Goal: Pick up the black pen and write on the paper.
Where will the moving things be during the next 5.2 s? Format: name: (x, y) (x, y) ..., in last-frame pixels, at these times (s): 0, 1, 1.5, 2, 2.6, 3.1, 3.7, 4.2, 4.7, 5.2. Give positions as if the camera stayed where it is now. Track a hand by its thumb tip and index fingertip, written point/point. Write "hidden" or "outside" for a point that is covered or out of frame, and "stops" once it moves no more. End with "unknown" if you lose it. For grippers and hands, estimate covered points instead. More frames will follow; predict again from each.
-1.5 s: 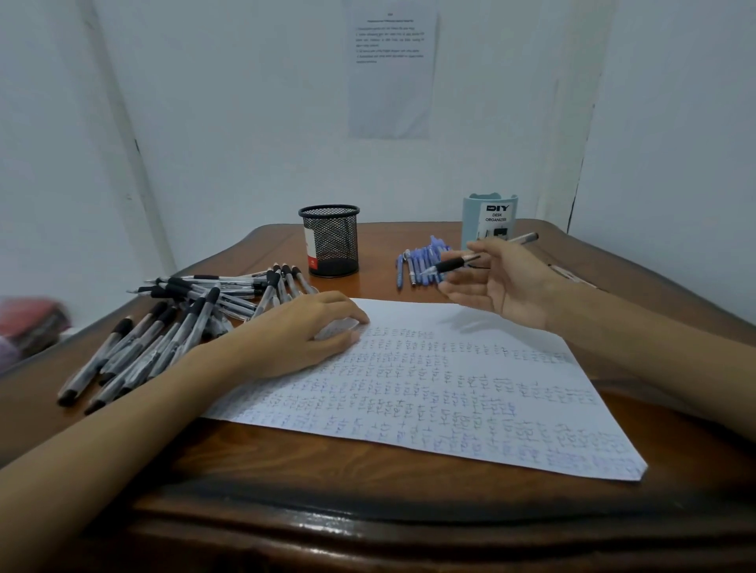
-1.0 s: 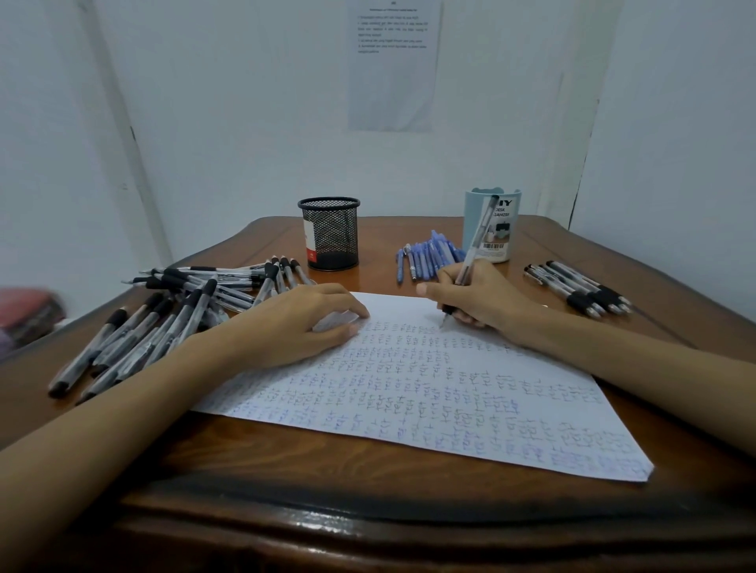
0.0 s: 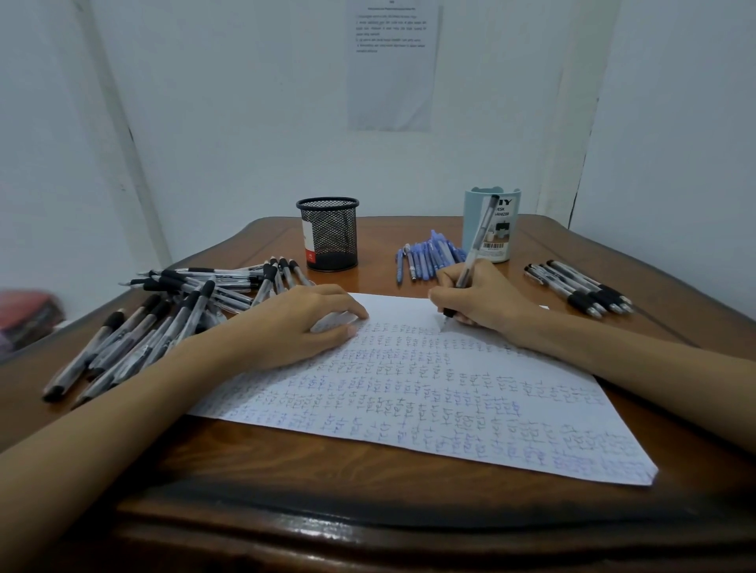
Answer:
black pen with clear barrel: (470, 261) (482, 249) (471, 279) (496, 272) (575, 276) hidden hidden hidden hidden hidden
black pen with clear barrel: hidden hidden hidden hidden hidden hidden (299, 279) (304, 278) (328, 276) (455, 251)
white sheet of paper with handwriting: (431, 383) (431, 383) (431, 383) (431, 383) (431, 358) (428, 354) (436, 371) (402, 371) (416, 372) (426, 374)
left hand: (359, 324)/(375, 313) (360, 323)/(375, 313) (360, 324)/(375, 313) (359, 326)/(375, 315) (373, 335)/(396, 311) (384, 338)/(389, 318) (392, 343)/(424, 327) (383, 329)/(401, 321) (371, 335)/(390, 324) (377, 340)/(379, 318)
right hand: (429, 292)/(454, 299) (422, 256)/(448, 292) (435, 248)/(434, 268) (464, 260)/(474, 271) (554, 255)/(587, 269) (502, 158)/(506, 163) (292, 228)/(292, 227) (309, 278)/(307, 275) (329, 272)/(319, 274) (475, 235)/(465, 248)

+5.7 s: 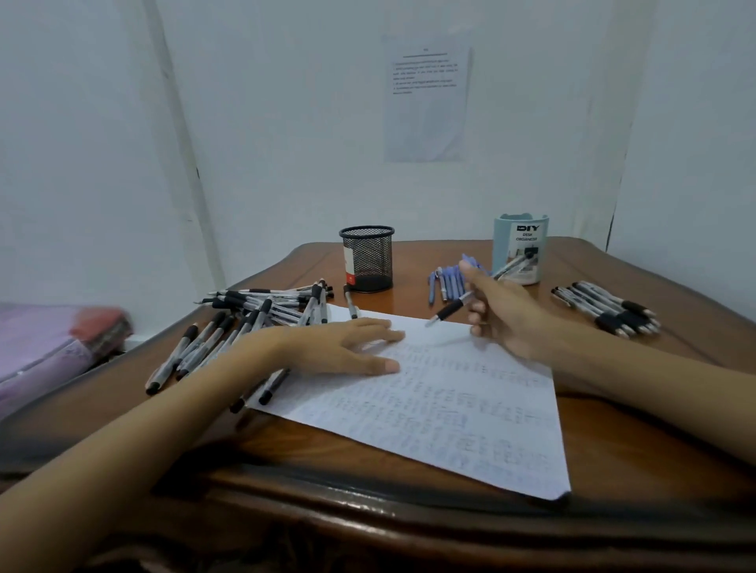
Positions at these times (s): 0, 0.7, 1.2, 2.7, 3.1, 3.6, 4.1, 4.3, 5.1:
black pen with clear barrel: (478, 289) (483, 327) (470, 296) (466, 287) (465, 287) (466, 285) (481, 266) (478, 293) (565, 298)
left hand: (398, 362)/(409, 331) (420, 335)/(432, 313) (409, 333)/(424, 313) stops
right hand: (456, 263)/(469, 288) (451, 291)/(450, 282) (450, 295)/(464, 279) (425, 309)/(450, 322) (427, 309)/(452, 321) (437, 310)/(458, 318) (459, 245)/(462, 297) (460, 261)/(455, 273) (541, 290)/(552, 295)

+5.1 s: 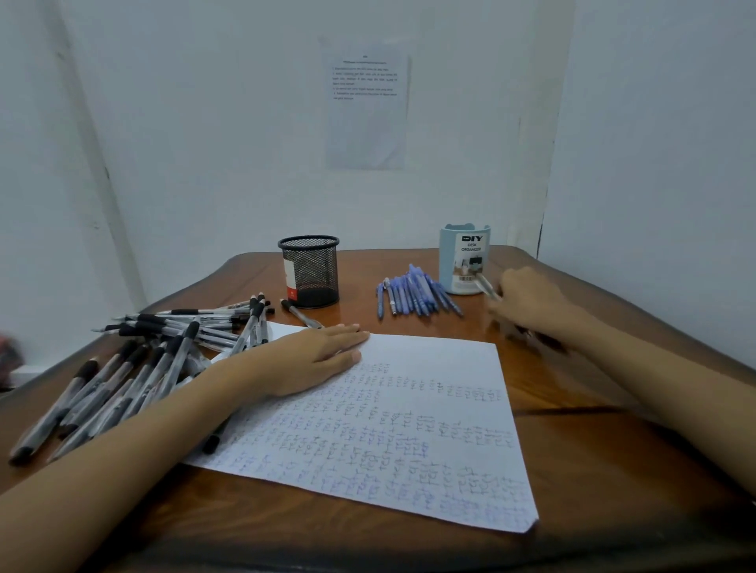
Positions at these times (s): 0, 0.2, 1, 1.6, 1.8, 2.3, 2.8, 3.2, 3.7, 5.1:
black pen with clear barrel: (302, 315) (302, 315) (314, 313) (471, 306) (451, 324) (442, 326) (446, 313) (437, 303) stops
left hand: (363, 351)/(376, 329) (364, 351)/(378, 329) (301, 342)/(288, 318) (366, 361)/(373, 333) (374, 372)/(380, 337) (377, 387)/(381, 338) (374, 372)/(381, 338) (370, 369)/(378, 337) (370, 369)/(373, 334) (368, 366)/(373, 334)
right hand: (488, 300)/(498, 305) (490, 301)/(507, 308) (332, 318)/(334, 321) (464, 265)/(456, 269) (436, 284)/(433, 269) (400, 315)/(399, 311) (434, 283)/(421, 307) (391, 316)/(385, 319) (369, 330)/(396, 352) (381, 327)/(406, 351)

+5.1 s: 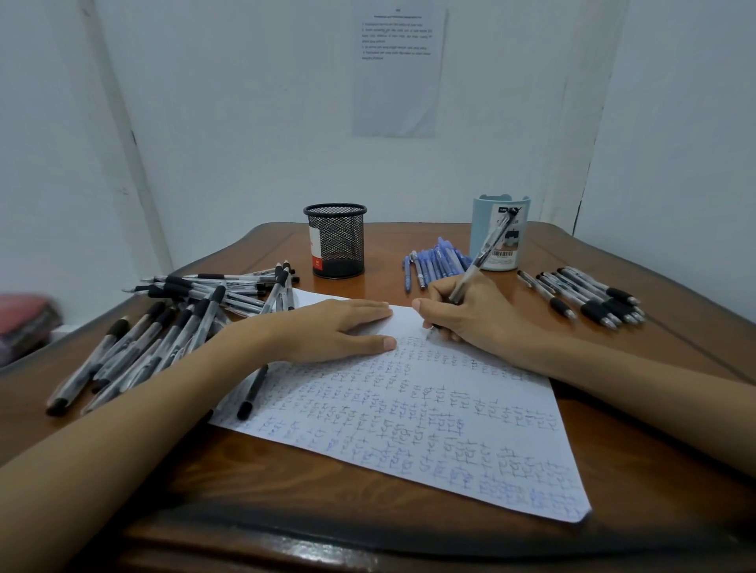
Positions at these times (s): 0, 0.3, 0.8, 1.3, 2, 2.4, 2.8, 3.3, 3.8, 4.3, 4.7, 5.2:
black pen with clear barrel: (470, 273) (472, 272) (475, 287) (473, 284) (504, 289) (522, 306) stops
black pen with clear barrel: (256, 386) (256, 386) (256, 386) (256, 386) (256, 386) (256, 386) (253, 373) (422, 262) (472, 292) (502, 270) (488, 276) (475, 278)
left hand: (396, 338)/(400, 306) (397, 339)/(399, 305) (389, 336)/(387, 303) (389, 335)/(387, 304) (362, 314)/(367, 292) (242, 314)/(254, 292) (229, 314)/(240, 295) (329, 301)/(341, 284) (385, 326)/(394, 303) stops
right hand: (411, 299)/(437, 324) (403, 293)/(429, 321) (459, 238)/(433, 267) (452, 242)/(432, 273) (482, 276)/(490, 265) (288, 321)/(245, 312) (293, 343)/(268, 332) (385, 269)/(385, 263) (442, 274)/(448, 234) (443, 286)/(466, 276) (416, 291)/(442, 309) (413, 301)/(447, 315)

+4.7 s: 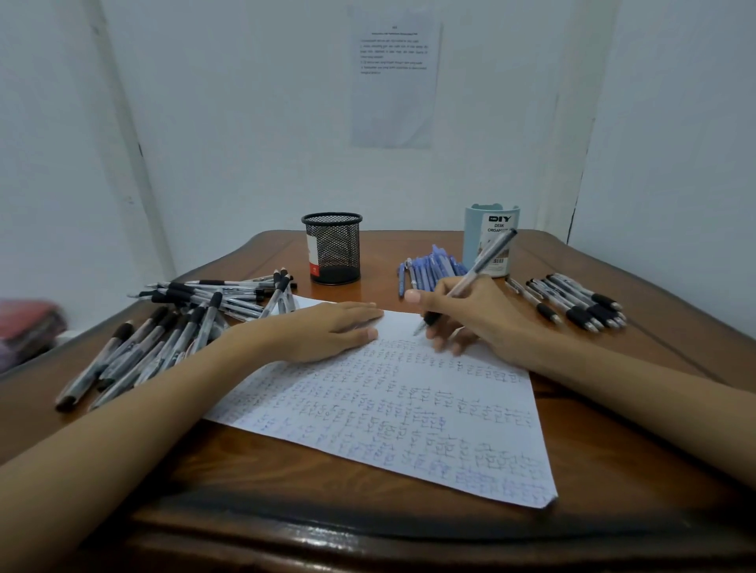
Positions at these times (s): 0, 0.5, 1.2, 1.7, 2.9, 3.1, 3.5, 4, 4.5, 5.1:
black pen with clear barrel: (465, 281) (456, 283) (458, 282) (458, 280) (467, 309) (490, 288) (498, 295) (508, 305) stops
black pen with clear barrel: (193, 391) (193, 391) (193, 391) (193, 391) (193, 391) (193, 391) (193, 391) (187, 392) (322, 275) (425, 319)
left hand: (379, 332)/(388, 309) (378, 331)/(387, 308) (378, 332)/(388, 309) (378, 332)/(387, 309) (370, 329)/(382, 312) (370, 328)/(382, 311) (316, 297)/(321, 287) (197, 323)/(217, 291) (285, 301)/(296, 285) (363, 329)/(371, 306)
right hand: (405, 296)/(429, 313) (404, 306)/(435, 319) (414, 305)/(435, 316) (416, 302)/(436, 314) (443, 261)/(423, 297) (474, 273)/(484, 283) (413, 278)/(407, 276) (278, 344)/(256, 350) (351, 303)/(358, 197) (413, 334)/(417, 260)

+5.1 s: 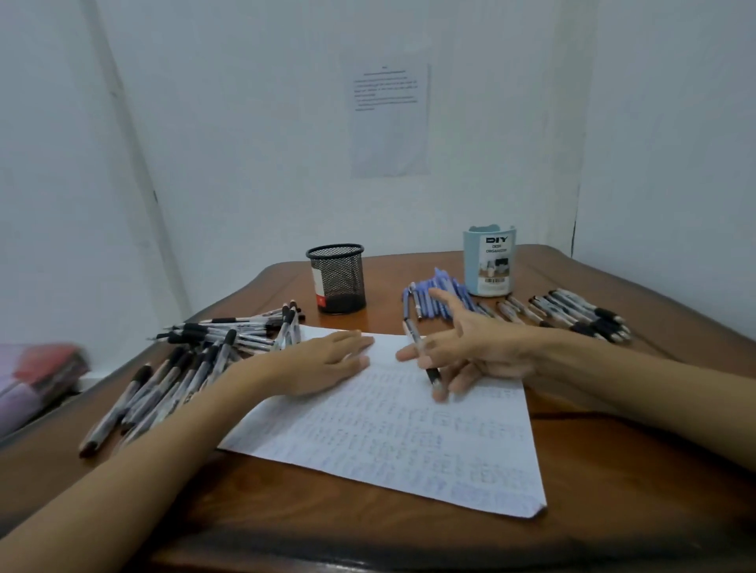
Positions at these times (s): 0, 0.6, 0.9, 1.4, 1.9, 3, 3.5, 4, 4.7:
black pen with clear barrel: (422, 352) (445, 320) (488, 305) (464, 311) (463, 312) (466, 306) (467, 328) (466, 341) hidden
left hand: (370, 358)/(377, 334) (368, 362)/(376, 335) (369, 363)/(376, 338) (368, 363)/(377, 338) (368, 364)/(376, 338) (369, 362)/(377, 336) (368, 362)/(377, 336) (369, 361)/(378, 336) (294, 312)/(300, 306)
right hand: (417, 362)/(418, 287) (430, 324)/(432, 272) (436, 304)/(463, 305) (409, 328)/(442, 343) (418, 334)/(441, 346) (413, 322)/(441, 341) (438, 280)/(425, 318) (429, 309)/(429, 337) (340, 308)/(333, 302)

